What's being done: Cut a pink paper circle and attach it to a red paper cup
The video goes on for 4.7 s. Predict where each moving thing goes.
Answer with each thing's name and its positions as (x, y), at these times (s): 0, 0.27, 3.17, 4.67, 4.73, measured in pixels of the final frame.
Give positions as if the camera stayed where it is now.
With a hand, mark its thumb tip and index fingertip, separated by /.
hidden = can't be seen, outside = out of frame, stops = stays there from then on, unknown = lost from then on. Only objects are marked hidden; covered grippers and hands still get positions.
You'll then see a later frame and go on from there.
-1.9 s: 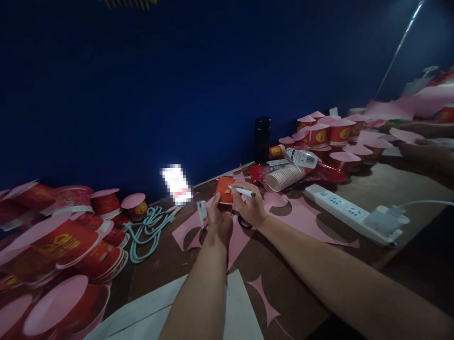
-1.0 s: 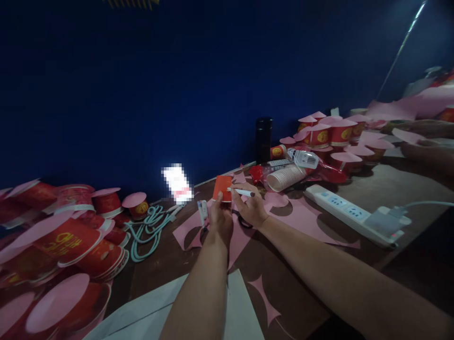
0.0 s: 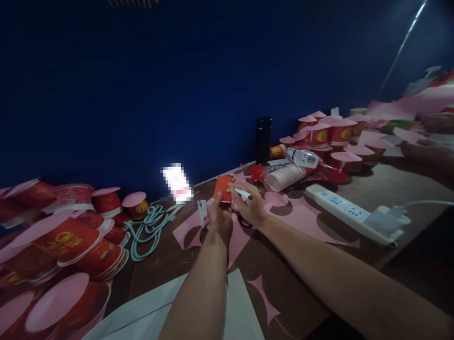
white marker pen: (241, 193) (250, 184) (242, 193) stops
right hand: (234, 191)/(229, 187) (241, 181)/(239, 180) (233, 190)/(231, 189) stops

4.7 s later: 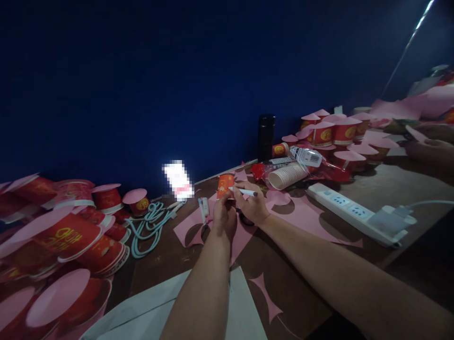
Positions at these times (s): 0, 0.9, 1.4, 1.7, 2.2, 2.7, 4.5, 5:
white marker pen: (244, 192) (246, 190) (245, 191) (245, 191) (245, 191) (245, 190) (251, 185) (250, 185)
left hand: (231, 191)/(231, 188) (228, 193)/(226, 192) (226, 192)/(224, 192) (227, 191)/(225, 191) (226, 191)/(225, 189) (224, 191)/(223, 190) (241, 195)/(236, 187) (238, 194)/(234, 186)
right hand: (235, 189)/(233, 189) (237, 187)/(235, 185) (235, 188)/(233, 188) (235, 189)/(233, 188) (235, 188)/(233, 188) (236, 187)/(235, 187) (243, 182)/(240, 177) (243, 181)/(240, 178)

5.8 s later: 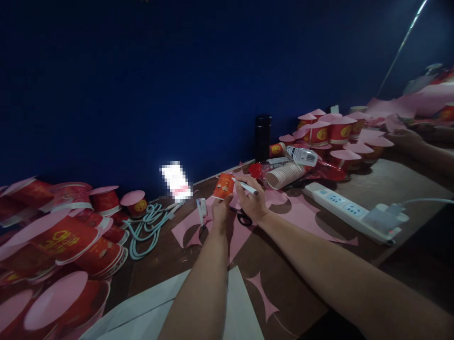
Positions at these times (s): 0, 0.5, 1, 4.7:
left hand: (234, 193)/(228, 184) (235, 193)/(232, 190) (237, 196)/(236, 194) (236, 195)/(233, 188)

